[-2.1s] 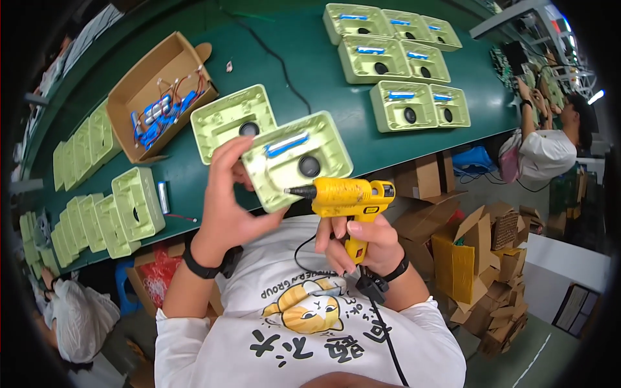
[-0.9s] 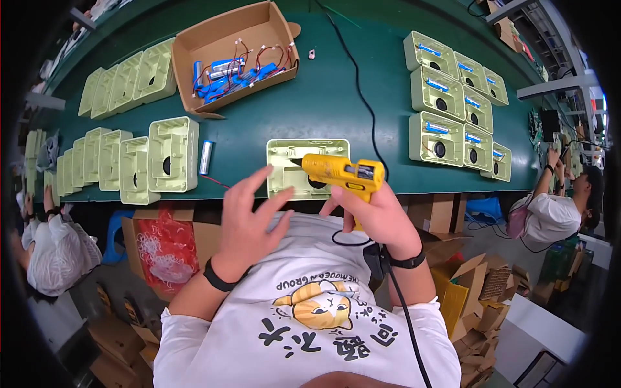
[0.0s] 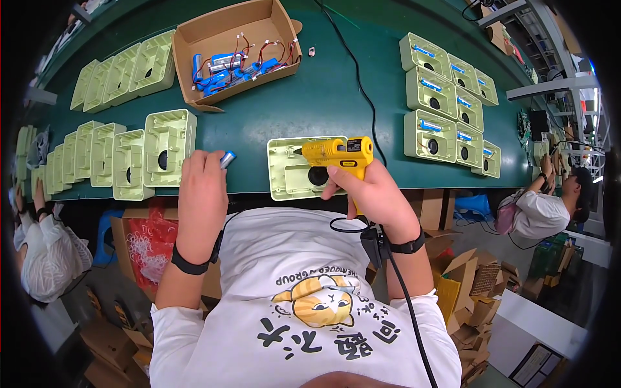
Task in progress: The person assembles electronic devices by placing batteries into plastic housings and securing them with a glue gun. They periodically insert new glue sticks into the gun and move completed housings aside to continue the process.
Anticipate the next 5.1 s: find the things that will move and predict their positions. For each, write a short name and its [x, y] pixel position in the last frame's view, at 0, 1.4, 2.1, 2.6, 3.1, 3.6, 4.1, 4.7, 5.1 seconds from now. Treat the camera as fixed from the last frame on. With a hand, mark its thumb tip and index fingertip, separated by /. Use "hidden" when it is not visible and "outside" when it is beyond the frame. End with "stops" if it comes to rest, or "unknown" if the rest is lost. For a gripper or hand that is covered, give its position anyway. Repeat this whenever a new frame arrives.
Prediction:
yellow glue gun: [340, 153] [349, 187] [369, 184] [366, 179] [371, 185] [364, 186] [367, 189] [386, 158] [376, 145]
light green plastic housing: [305, 169] [305, 169] [321, 171] [320, 171] [319, 173] [315, 173] [313, 178] [311, 145] [332, 141]
blue battery with wires: [226, 159] [295, 141] [311, 156] [313, 156] [317, 157] [309, 156] [308, 162] [301, 131] [316, 130]
left hand: [219, 172]/[222, 150] [295, 153]/[290, 136] [301, 166]/[304, 152] [302, 168]/[304, 157] [290, 171]/[303, 160] [291, 183]/[302, 164] [292, 216]/[300, 168] [291, 185]/[282, 122] unknown
right hand: [329, 168]/[323, 164] [343, 202]/[347, 196] [354, 195]/[352, 186] [354, 191]/[351, 184] [357, 194]/[353, 183] [348, 195]/[346, 182] [354, 200]/[352, 191] [367, 169]/[363, 158] [364, 153]/[362, 143]

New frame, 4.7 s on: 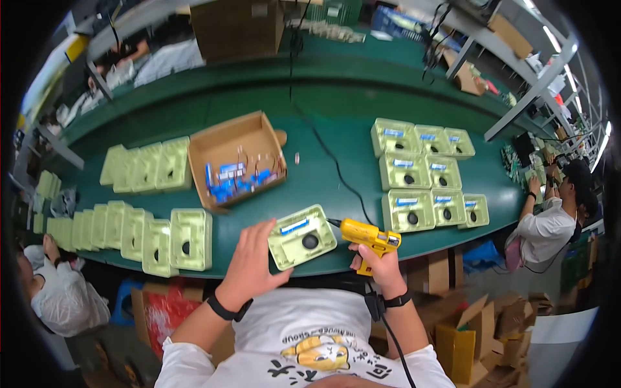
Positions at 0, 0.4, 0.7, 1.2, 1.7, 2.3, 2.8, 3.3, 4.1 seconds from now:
yellow glue gun: [370, 238] [363, 228] [357, 225] [360, 225] [373, 222] [375, 207] [372, 206] [373, 212] [358, 251]
light green plastic housing: [302, 237] [310, 235] [310, 235] [310, 235] [310, 235] [310, 235] [310, 235] [310, 235] [299, 255]
blue battery with wires: [294, 226] [301, 226] [301, 226] [301, 226] [301, 226] [301, 226] [301, 226] [301, 226] [294, 242]
translucent glue stick: hidden hidden hidden hidden hidden [358, 253] [340, 239] [337, 242] [422, 257]
left hand: [290, 269]/[277, 221] [339, 39]/[343, 9] outside outside [302, 180]/[305, 182] [350, 262]/[347, 257] [333, 235]/[339, 262] [327, 234]/[337, 262] [289, 274]/[283, 238]
right hand: [354, 250]/[351, 241] [352, 236]/[350, 227] [347, 235]/[345, 228] [350, 235]/[346, 231] [364, 229]/[359, 222] [357, 232]/[377, 210] [354, 230]/[381, 209] [358, 234]/[381, 213] [350, 264]/[346, 255]

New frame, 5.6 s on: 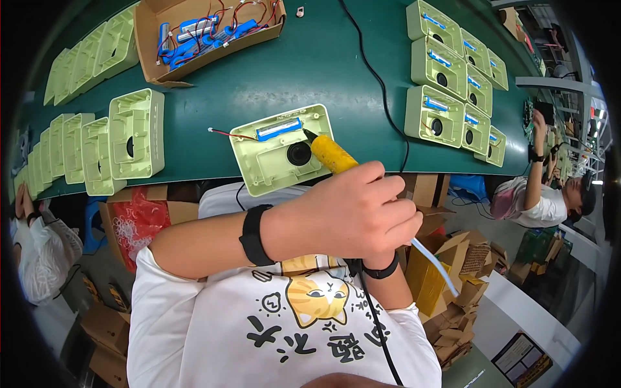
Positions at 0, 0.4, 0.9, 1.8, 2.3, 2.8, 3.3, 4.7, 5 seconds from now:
yellow glue gun: [333, 155] [331, 152] [348, 164] [334, 188] [338, 189] [339, 191] [359, 186] [436, 211] [427, 198]
light green plastic housing: [283, 149] [283, 149] [286, 150] [299, 161] [299, 160] [300, 160] [296, 151] [437, 97] [452, 74]
blue battery with wires: [279, 129] [279, 129] [281, 130] [297, 134] [296, 132] [297, 135] [293, 129] [433, 84] [448, 62]
translucent glue stick: [435, 262] [436, 262] [432, 236] [428, 255] [430, 255] [431, 253] [446, 213] [456, 251] [447, 239]
left hand: [386, 222]/[405, 210] [392, 220]/[415, 202] [274, 195]/[245, 120] [281, 199]/[257, 142] [281, 198]/[257, 141] [282, 198]/[257, 144] [266, 184]/[253, 121] [410, 113]/[428, 66] [413, 83]/[429, 46]
right hand: [327, 177]/[331, 172] [330, 161]/[334, 156] [333, 179]/[340, 178] [320, 202]/[326, 195] [324, 202]/[331, 194] [325, 204]/[331, 195] [348, 207]/[344, 179] [428, 219]/[411, 206] [424, 208]/[405, 196]

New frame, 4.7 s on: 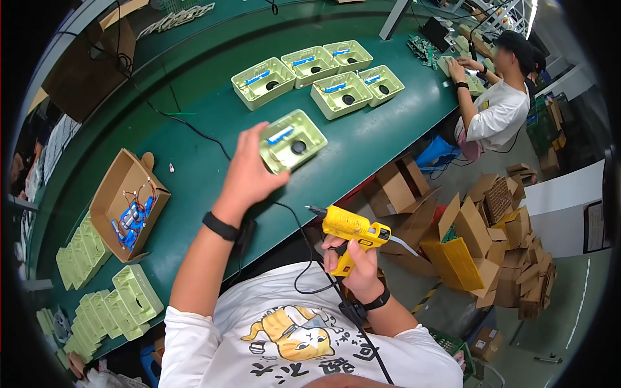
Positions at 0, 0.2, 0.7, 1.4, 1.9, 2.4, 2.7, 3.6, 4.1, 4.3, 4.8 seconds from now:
yellow glue gun: [355, 229] [341, 224] [307, 187] [287, 167] [279, 194] [240, 237] [233, 237] [269, 242] [276, 245] [281, 241] [284, 240]
light green plastic housing: [290, 142] [290, 110] [294, 105] stops
blue battery with wires: [280, 135] [280, 105] [288, 99] stops
translucent glue stick: [405, 244] [389, 240] [350, 190] [339, 185] [348, 199] [327, 194] [320, 194] [364, 237] [369, 273] [376, 249] [378, 242]
light green plastic housing: [124, 312] [124, 312] [126, 324] [203, 291] [210, 265] [210, 265] [210, 265] [210, 265] [210, 265] [210, 265] [221, 259]
light green plastic housing: [138, 293] [138, 293] [138, 298] [180, 241] [192, 206] stops
blue battery with wires: hidden hidden hidden hidden hidden [107, 191] [118, 240] [218, 267] [221, 245] [224, 246] [228, 242]
blue battery with wires: hidden hidden hidden hidden hidden [114, 194] [125, 233] [170, 265] stops
left hand: [287, 169]/[270, 124] [273, 145]/[261, 107] [126, 308]/[123, 295] [196, 269]/[192, 262] [125, 210]/[122, 198] [119, 206]/[110, 200] [130, 247]/[123, 239] [221, 269]/[213, 258] [218, 258]/[212, 243] [221, 258]/[216, 249] [223, 256]/[219, 251]
right hand: [349, 242]/[330, 241] [343, 234]/[323, 237] [313, 194]/[298, 201] [290, 175]/[276, 182] [278, 206]/[270, 209] [242, 255]/[245, 249] [235, 255]/[246, 251] [267, 256]/[268, 248] [275, 259]/[277, 252] [278, 256]/[280, 250] [282, 254]/[282, 245]

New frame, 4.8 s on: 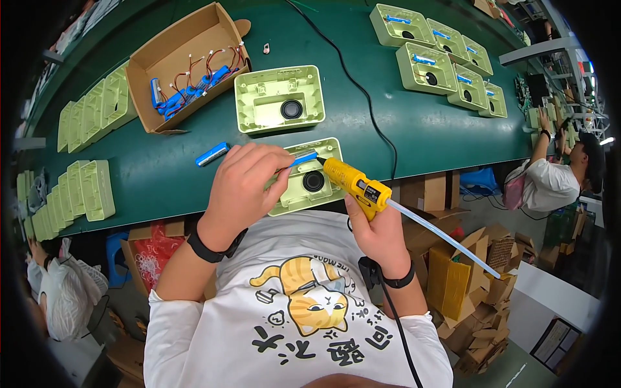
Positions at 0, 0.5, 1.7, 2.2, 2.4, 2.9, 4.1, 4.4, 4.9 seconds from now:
yellow glue gun: [356, 185] [361, 186] [361, 192] [350, 193] [326, 198] [331, 200] [331, 191] [343, 188] [332, 200]
translucent glue stick: [446, 236] [442, 244] [440, 245] [442, 248] [427, 255] [428, 256] [433, 232] [442, 238] [435, 236]
left hand: [285, 171]/[287, 164] [277, 170]/[287, 158] [290, 217]/[296, 170] [288, 215]/[281, 178] [291, 217]/[273, 187] [294, 217]/[273, 185] stops
right hand: [348, 199]/[349, 190] [349, 202]/[348, 187] [350, 205]/[349, 194] [341, 207]/[342, 199] [322, 214]/[326, 211] [323, 217]/[325, 211] [322, 208]/[325, 197] [331, 205]/[334, 198] [326, 214]/[332, 206]

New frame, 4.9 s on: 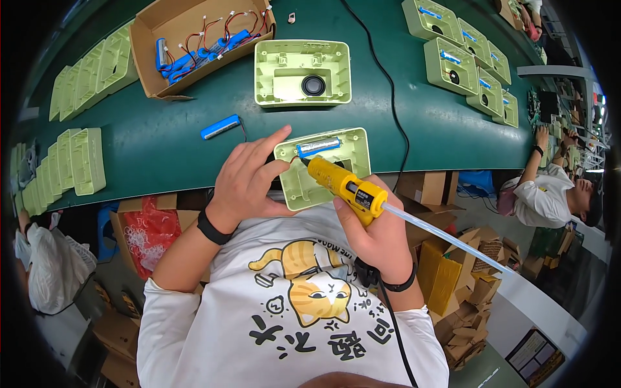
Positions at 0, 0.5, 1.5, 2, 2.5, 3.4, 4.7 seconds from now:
yellow glue gun: [346, 187] [357, 185] [439, 226] [429, 184] [345, 145] [375, 162] [373, 169]
translucent glue stick: [446, 237] [453, 248] [460, 256] [464, 241] [460, 173] [474, 206] [453, 231]
light green plastic housing: [322, 168] [320, 168] [452, 127] [491, 142] stops
light green plastic housing: [303, 73] [303, 73] [303, 73] [304, 82] [311, 152] stops
blue battery with wires: [318, 146] [316, 147] [455, 118] [492, 134] stops
blue battery with wires: [220, 126] [220, 126] [220, 126] [220, 126] [220, 126] [258, 114] [313, 137]
left hand: [303, 201]/[286, 162] [303, 200]/[285, 162] [433, 153]/[446, 124] [290, 125]/[292, 108] [251, 154]/[245, 140] [267, 123]/[245, 101] [309, 149]/[308, 140]
right hand: [339, 202]/[346, 194] [348, 199]/[356, 190] [421, 230]/[423, 210] [416, 196]/[410, 176] [335, 164]/[329, 158] [362, 176]/[355, 168] [359, 184]/[357, 172]

